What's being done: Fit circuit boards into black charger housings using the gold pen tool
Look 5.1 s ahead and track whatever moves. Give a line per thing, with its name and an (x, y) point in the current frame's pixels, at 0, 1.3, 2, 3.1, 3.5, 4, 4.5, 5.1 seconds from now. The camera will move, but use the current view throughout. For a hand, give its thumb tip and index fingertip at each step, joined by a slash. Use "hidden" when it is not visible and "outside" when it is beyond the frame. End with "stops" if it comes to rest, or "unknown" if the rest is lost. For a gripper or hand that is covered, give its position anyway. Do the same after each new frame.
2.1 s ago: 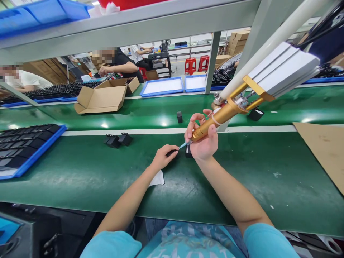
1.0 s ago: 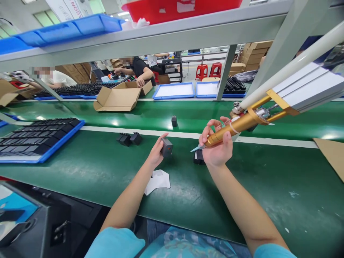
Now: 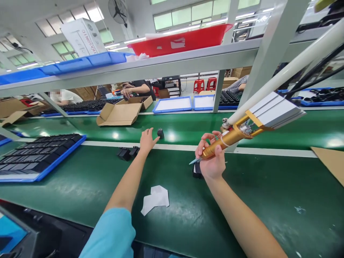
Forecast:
black charger housing: (160, 133) (181, 166) (183, 167) (186, 169) (187, 171) (180, 167) (179, 167) (185, 171)
left hand: (158, 137)/(152, 129) (182, 167)/(184, 156) (186, 172)/(184, 163) (189, 175)/(187, 164) (192, 177)/(188, 165) (182, 174)/(183, 166) (184, 166)/(187, 163) (189, 174)/(190, 166)
right hand: (218, 145)/(214, 134) (217, 144)/(215, 134) (216, 144)/(214, 136) (219, 149)/(212, 140) (219, 153)/(210, 145) (220, 146)/(216, 136) stops

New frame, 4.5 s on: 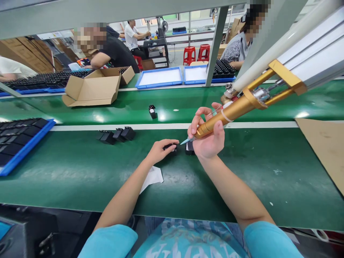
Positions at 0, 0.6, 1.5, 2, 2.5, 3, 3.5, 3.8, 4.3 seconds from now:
gold pen-shaped dispenser tool: (234, 111) (235, 110) (234, 110) (235, 108) (239, 104) (232, 109) (232, 110) (232, 111) (233, 113)
black charger housing: (170, 148) (177, 150) (153, 137) (135, 132) stops
black charger housing: (153, 112) (153, 112) (153, 112) (153, 112) (126, 90) (170, 149) stops
left hand: (175, 146)/(179, 142) (181, 152)/(182, 145) (155, 132)/(154, 126) (132, 114)/(122, 109) (130, 108)/(125, 105) (169, 153)/(168, 143) (172, 152)/(173, 141) (172, 152)/(170, 143) (176, 153)/(170, 145)
right hand: (219, 119)/(213, 108) (220, 118)/(214, 108) (220, 117)/(216, 104) (219, 116)/(215, 103) (220, 112)/(218, 101) (212, 119)/(211, 107) (211, 121)/(210, 108) (211, 119)/(211, 107) (212, 124)/(207, 116)

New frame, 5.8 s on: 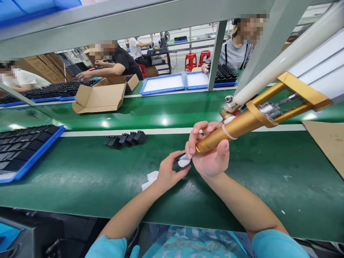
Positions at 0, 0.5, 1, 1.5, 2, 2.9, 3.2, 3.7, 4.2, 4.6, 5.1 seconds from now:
gold pen-shaped dispenser tool: (242, 125) (240, 120) (238, 116) (239, 116) (239, 116) (236, 118) (236, 118) (233, 121) (234, 119) stops
black charger housing: (183, 161) (180, 154) (175, 154) (176, 151) (177, 153) (156, 140) (151, 136) (142, 143) (141, 149) (143, 153) (149, 139)
left hand: (187, 165)/(184, 152) (183, 160)/(178, 150) (180, 158)/(178, 147) (178, 153)/(181, 148) (179, 155)/(182, 144) (162, 143)/(157, 136) (149, 132)/(151, 131) (134, 139)/(144, 133) (133, 145)/(143, 135) (133, 152)/(144, 137) (157, 142)/(153, 135)
right hand: (226, 139)/(209, 132) (216, 134)/(212, 119) (217, 124)/(213, 123) stops

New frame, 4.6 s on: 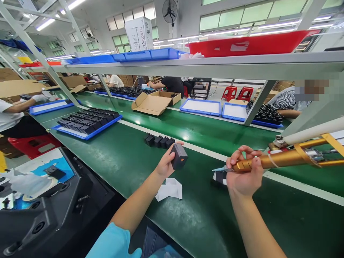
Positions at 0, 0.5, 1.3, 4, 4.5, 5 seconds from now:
gold pen-shaped dispenser tool: (278, 160) (279, 160) (279, 159) (269, 148) (280, 150) (283, 155)
black charger housing: (164, 142) (164, 142) (160, 140) stops
black charger housing: (170, 143) (168, 143) (163, 141) stops
black charger housing: (179, 156) (180, 148) (168, 142) stops
left hand: (174, 152)/(182, 144) (185, 152)/(183, 146) (156, 136)/(149, 132) unknown
right hand: (255, 158)/(253, 155) (256, 157)/(253, 155) (254, 157)/(253, 155) (257, 148)/(257, 145) (260, 149)/(258, 149) (255, 151)/(255, 151)

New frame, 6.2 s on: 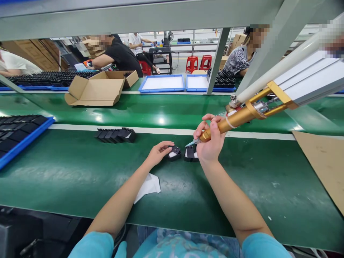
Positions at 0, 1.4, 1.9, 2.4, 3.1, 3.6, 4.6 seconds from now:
black charger housing: (174, 153) (174, 152) (181, 156) (179, 154) (174, 152) (171, 153) (167, 151)
left hand: (171, 148)/(174, 145) (177, 157)/(176, 145) (185, 161)/(183, 147) (181, 160)/(180, 147) (176, 153)/(181, 146) (176, 155)/(179, 146) (164, 141)/(170, 137)
right hand: (212, 122)/(213, 122) (222, 131)/(212, 121) (221, 137)/(206, 130) (223, 136)/(210, 122) (223, 131)/(213, 119) (223, 130)/(213, 119) (220, 130)/(213, 118)

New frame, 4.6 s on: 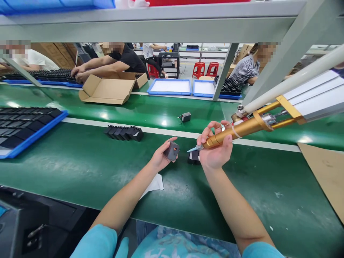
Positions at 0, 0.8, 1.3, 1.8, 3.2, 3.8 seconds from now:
black charger housing: (173, 151) (165, 143) hidden hidden (145, 135) (145, 135)
black charger housing: (185, 117) (185, 117) (185, 117) (172, 114) (174, 158) (173, 161)
left hand: (171, 141)/(176, 138) (168, 143)/(167, 134) (157, 123)/(152, 115) (167, 121)/(165, 117) (171, 161)/(175, 150) (170, 162)/(174, 155)

